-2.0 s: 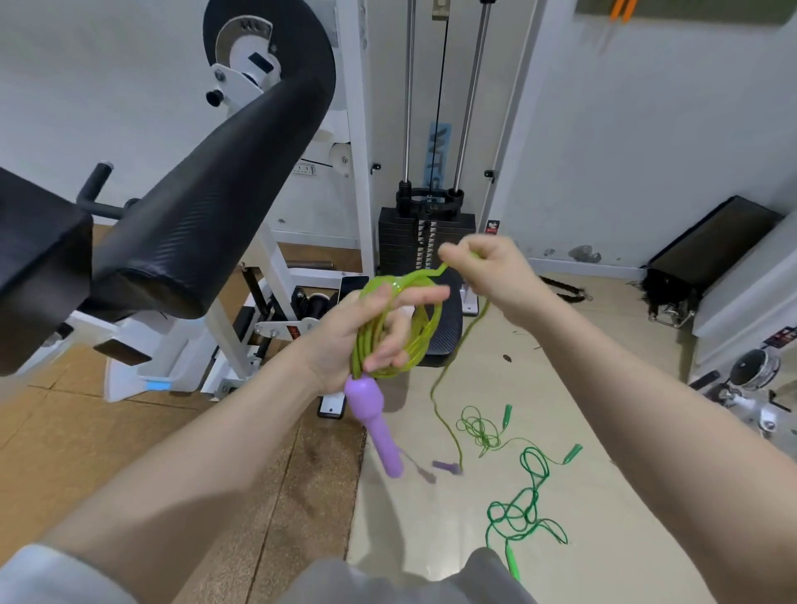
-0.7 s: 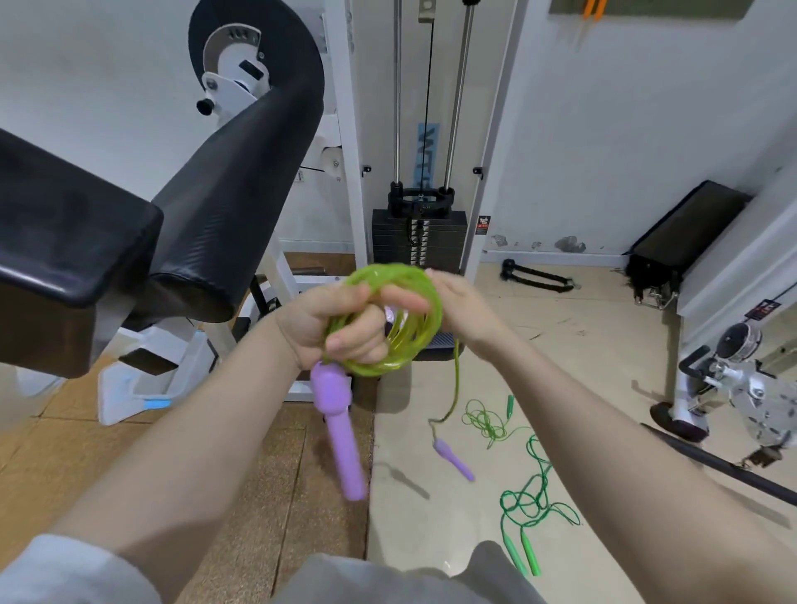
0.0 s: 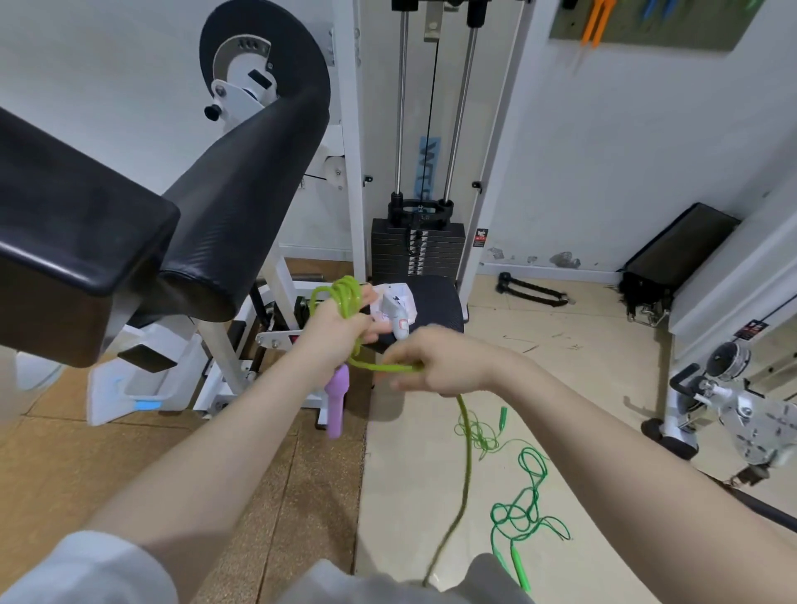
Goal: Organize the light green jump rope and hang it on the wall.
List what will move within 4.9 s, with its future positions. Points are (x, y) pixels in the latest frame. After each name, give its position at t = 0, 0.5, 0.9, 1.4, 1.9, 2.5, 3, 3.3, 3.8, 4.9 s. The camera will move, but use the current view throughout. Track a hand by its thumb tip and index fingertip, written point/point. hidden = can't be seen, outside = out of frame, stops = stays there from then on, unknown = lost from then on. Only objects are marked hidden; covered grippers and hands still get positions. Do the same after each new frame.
light green jump rope with purple handles: (341, 311) (392, 353) (351, 331) (403, 375) (377, 327) (397, 346) (439, 336) (445, 324) (432, 332) (434, 389)
left hand: (369, 318)/(374, 289) (410, 333)/(447, 342) (386, 301)/(382, 296) (435, 324)/(456, 390) (397, 305)/(398, 317) (443, 319)/(413, 350) (466, 314)/(441, 330) (455, 330)/(465, 307) (423, 310)/(440, 311) (433, 372)/(427, 358)
right hand: (390, 378)/(383, 376) (407, 322)/(410, 355) (396, 430)/(391, 425) (422, 321)/(439, 322) (390, 367)/(389, 389) (422, 381)/(403, 276) (448, 333)/(447, 326) (458, 307)/(452, 311) (463, 308)/(464, 278) (417, 349)/(394, 360)

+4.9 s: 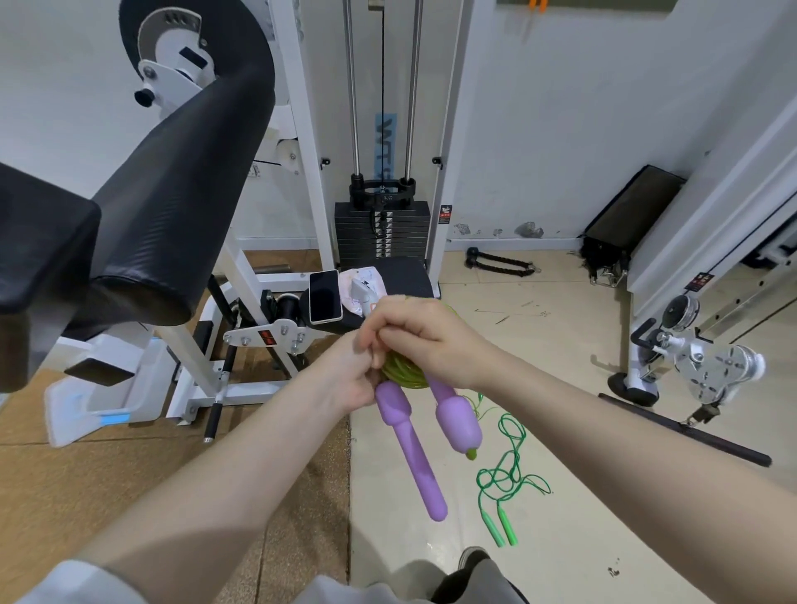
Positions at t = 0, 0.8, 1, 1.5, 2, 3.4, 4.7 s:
light green jump rope with purple handles: (406, 371) (447, 319) (434, 300) (506, 193) (572, 107) outside outside
left hand: (404, 354)/(397, 341) (452, 327)/(439, 315) (435, 295)/(433, 291) (499, 184)/(509, 184) (567, 117)/(564, 104) outside outside
right hand: (384, 334)/(362, 346) (441, 332)/(436, 326) (437, 285)/(425, 288) (497, 177)/(504, 183) (604, 81)/(555, 106) outside outside

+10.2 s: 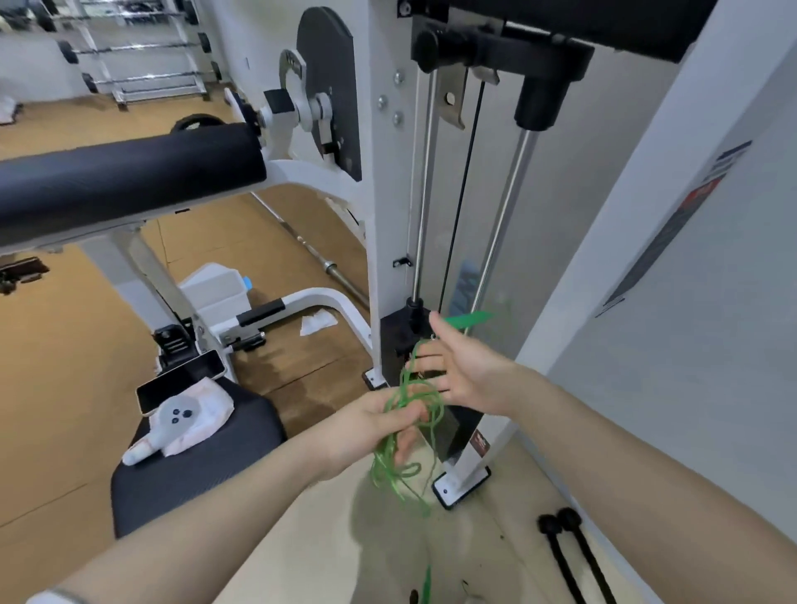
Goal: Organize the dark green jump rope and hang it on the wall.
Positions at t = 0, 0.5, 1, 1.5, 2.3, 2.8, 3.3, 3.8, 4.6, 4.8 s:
thin green jump rope with dark green handles: (405, 430) (328, 416) (323, 364) (342, 343) (346, 387) (352, 384) (342, 391) (346, 429) (343, 441) (336, 458)
left hand: (427, 409)/(421, 424) (344, 391)/(337, 414) (319, 362)/(300, 363) (299, 307)/(291, 338) (319, 328)/(297, 341) (319, 358)/(307, 350) (313, 335)/(313, 384) (288, 324)/(324, 356) (362, 437)/(347, 377) (365, 472)/(337, 434)
right hand: (421, 317)/(402, 357) (396, 376)/(394, 387) (444, 317)/(435, 341) (467, 330)/(440, 355) (455, 354)/(468, 385) (516, 367)/(481, 371) (499, 336)/(493, 312) (446, 404)/(446, 474) (427, 365)/(422, 380) (439, 352)/(432, 366)

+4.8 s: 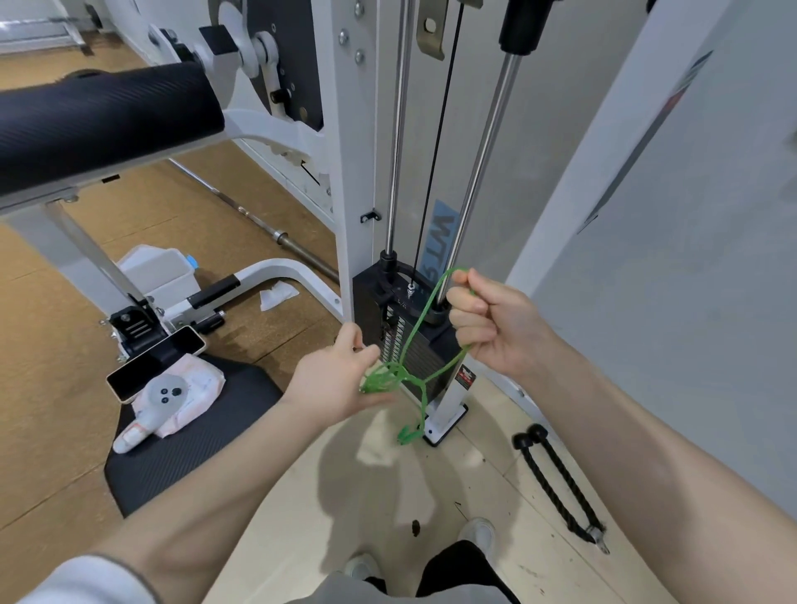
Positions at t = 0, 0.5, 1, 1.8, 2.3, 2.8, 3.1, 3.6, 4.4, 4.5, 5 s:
thin green jump rope with dark green handles: (394, 372) (396, 338) (373, 352) (398, 329) (414, 325) (419, 316) (429, 372) (432, 362) (453, 374) (451, 384) (465, 329)
left hand: (400, 395)/(363, 371) (396, 332)/(371, 355) (402, 337)/(374, 343) (367, 369)/(335, 367) (340, 382)/(315, 294) (250, 289)/(303, 328) (289, 351)/(278, 361) (243, 327)/(272, 361) (315, 364)/(305, 383) (315, 375)/(306, 390) (314, 456)/(329, 401)
right hand: (461, 272)/(461, 283) (423, 349)/(396, 349) (396, 345)/(392, 351) (457, 278)/(458, 281) (533, 248)/(469, 297) (572, 261)/(519, 298) (540, 287)/(560, 314) (565, 337)/(595, 359) (506, 309)/(521, 329) (522, 263)/(534, 293) (583, 177)/(596, 173)

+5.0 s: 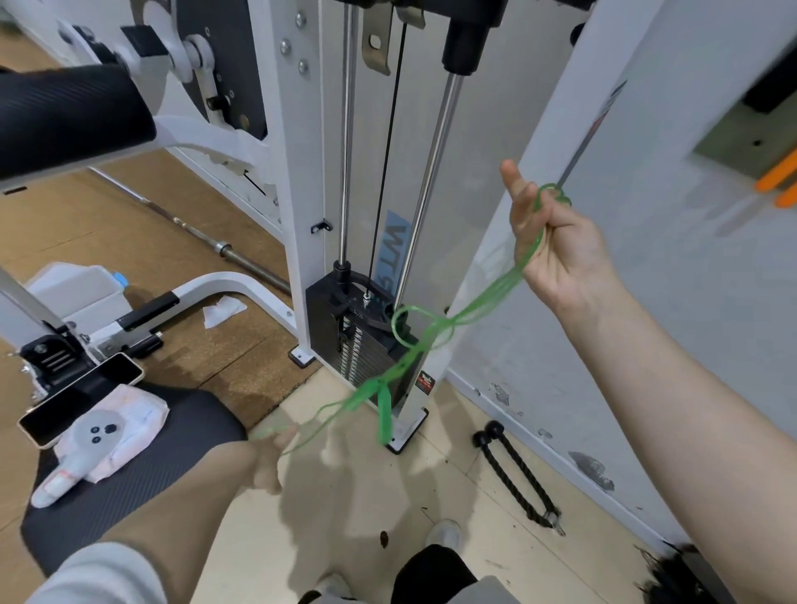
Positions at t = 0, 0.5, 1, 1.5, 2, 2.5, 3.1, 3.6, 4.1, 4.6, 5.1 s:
thin green jump rope with dark green handles: (426, 339) (432, 348) (394, 373) (375, 359) (366, 370) (365, 352) (377, 356) (371, 347) (392, 336) (377, 370) (486, 334)
left hand: (276, 482)/(289, 422) (442, 363)/(442, 391) (383, 285)/(405, 301) (297, 277)/(325, 281) (377, 272)/(403, 289) (344, 306)/(369, 332) (368, 287)/(406, 309) (330, 274)/(334, 236) (394, 314)/(430, 364) (339, 286)/(322, 250) (491, 327)/(509, 333)
right hand: (528, 192)/(539, 188) (468, 250)/(489, 228) (387, 357)/(372, 362) (425, 421)/(415, 420) (397, 306)/(364, 332) (418, 317)/(412, 324) (373, 343)/(376, 355) (400, 376)/(398, 390) (404, 307)/(414, 308) (403, 414)/(375, 397) (506, 277)/(506, 290)

